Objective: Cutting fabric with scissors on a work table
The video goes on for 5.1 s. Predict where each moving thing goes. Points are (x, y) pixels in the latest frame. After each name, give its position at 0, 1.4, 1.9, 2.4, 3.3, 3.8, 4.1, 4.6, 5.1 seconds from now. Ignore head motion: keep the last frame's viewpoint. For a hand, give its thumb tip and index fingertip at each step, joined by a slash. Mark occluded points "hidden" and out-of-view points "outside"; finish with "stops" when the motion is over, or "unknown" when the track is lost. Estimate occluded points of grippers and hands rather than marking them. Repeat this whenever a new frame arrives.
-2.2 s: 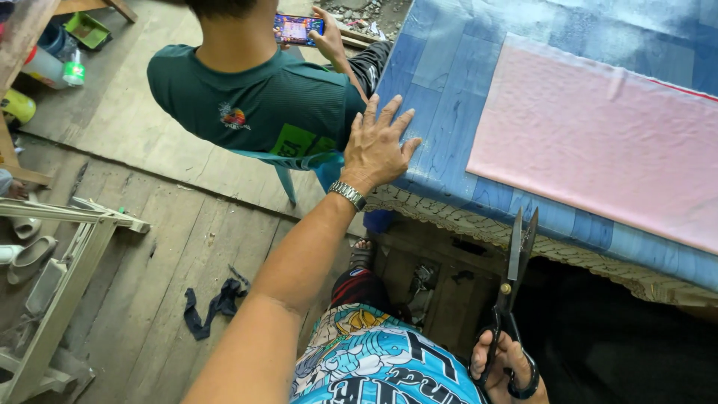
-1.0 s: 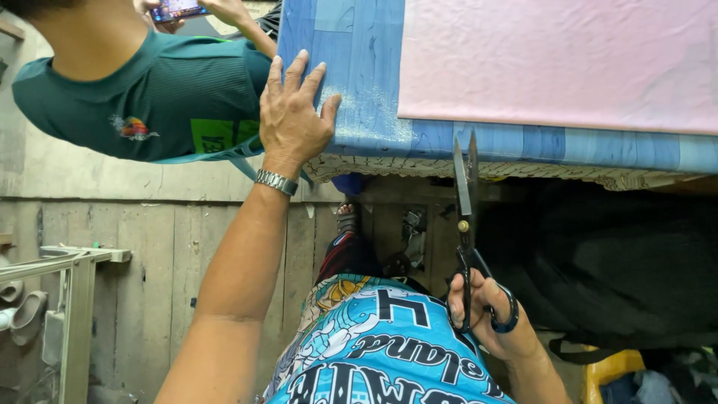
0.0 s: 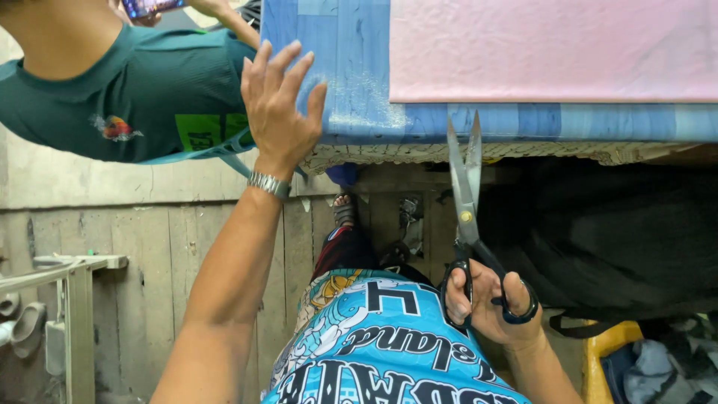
black-handled tailor's scissors: (467, 220) (460, 250) (466, 245) (460, 229) (489, 256) (494, 260) (494, 256) (494, 256) (471, 238)
left hand: (323, 83)/(313, 57) (455, 179)/(451, 174) (451, 229)/(461, 214) (452, 251)/(448, 251) (474, 271)/(463, 268) (482, 274)/(469, 273) (482, 270)/(470, 269) (481, 271)/(463, 269) (457, 250)/(442, 252)
right hand: (514, 278)/(458, 286) (508, 319)/(451, 315) (488, 332)/(445, 306) (450, 289)/(447, 261) (525, 236)/(496, 241) (640, 231)/(588, 228) (516, 252)/(510, 237) (553, 230)/(515, 235) (461, 269)/(454, 247)

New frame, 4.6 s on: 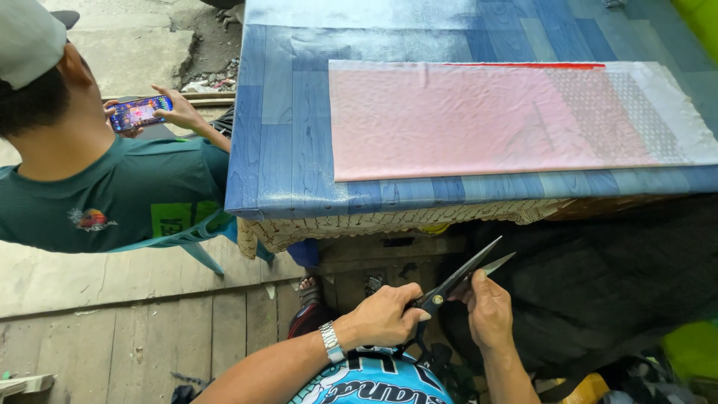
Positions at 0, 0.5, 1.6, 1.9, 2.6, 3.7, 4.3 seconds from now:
black-handled tailor's scissors: (436, 300) (414, 284) (417, 290) (419, 291) (432, 302) (430, 275) (422, 292)
left hand: (425, 312)/(411, 313) (404, 297)/(392, 300) (407, 296)/(397, 309) (411, 297)/(403, 308) (425, 306)/(409, 315) (430, 277)/(418, 296) (414, 290)/(414, 293)
right hand: (478, 272)/(453, 281) (414, 319)/(406, 300) (431, 287)/(427, 275) (431, 278)/(426, 285) (463, 285)/(459, 288) (463, 260)/(456, 266) (436, 271)/(435, 271)

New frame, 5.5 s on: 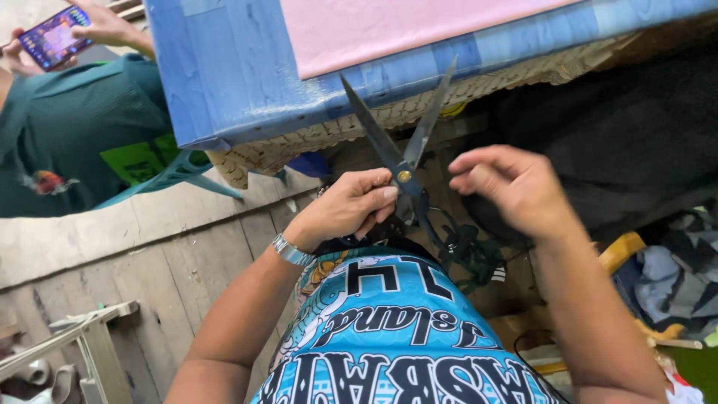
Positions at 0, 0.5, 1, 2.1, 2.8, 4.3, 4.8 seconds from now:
black-handled tailor's scissors: (405, 177) (417, 156) (396, 146) (489, 193) (465, 197) (385, 143) (387, 159)
left hand: (398, 191)/(385, 206) (421, 180)/(439, 164) (407, 152)/(411, 125) (295, 113)/(303, 104) (295, 86)/(289, 63) (286, 71)/(270, 84) (291, 70)/(277, 83)
right hand: (469, 171)/(459, 166) (437, 195)/(429, 192) (411, 220)/(419, 187) (469, 270)/(465, 251) (460, 276)/(454, 256) (408, 188)/(391, 211) unknown

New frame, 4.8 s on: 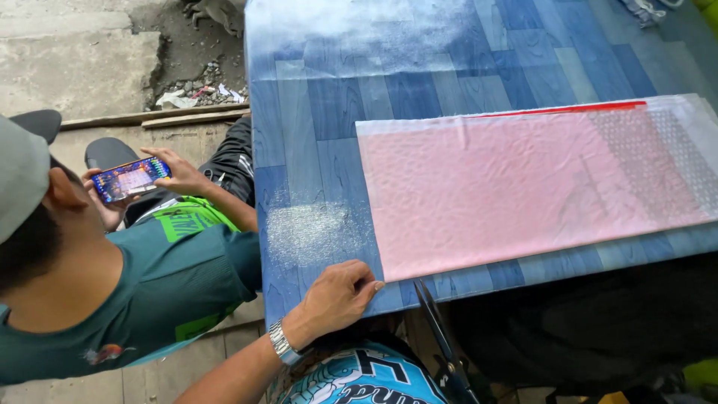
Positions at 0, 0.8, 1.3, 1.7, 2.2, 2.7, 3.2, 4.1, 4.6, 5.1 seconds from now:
black-handled tailor's scissors: (449, 363) (451, 388) (438, 364) (443, 361) (439, 354) (436, 344) (433, 338) (433, 334) (432, 328) (432, 324)
left hand: (381, 285)/(366, 293) (377, 292)/(367, 297) (389, 286)/(384, 284) (399, 272)/(393, 248) (399, 276)/(389, 246) stops

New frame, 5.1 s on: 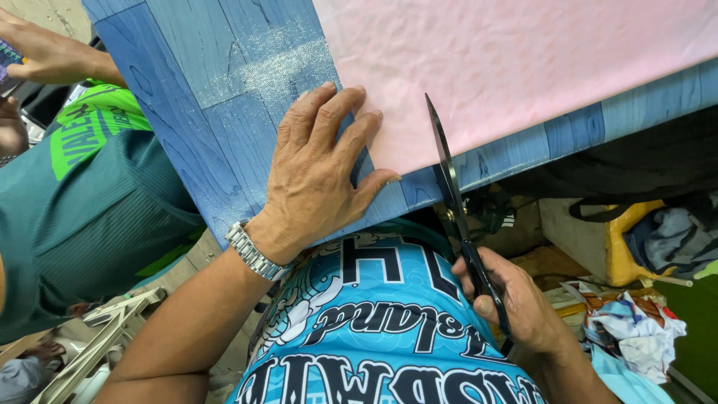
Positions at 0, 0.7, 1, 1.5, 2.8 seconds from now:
black-handled tailor's scissors: (458, 214) (458, 215) (460, 216) (459, 216) (445, 180)
left hand: (400, 172)/(374, 119) (401, 172)/(374, 117) (400, 172)/(373, 118) (401, 173)/(373, 102) (395, 167)/(373, 97)
right hand: (479, 302)/(454, 277) (480, 297)/(457, 282) (483, 297)/(459, 281) (463, 290)/(463, 285) (447, 247)/(451, 258)

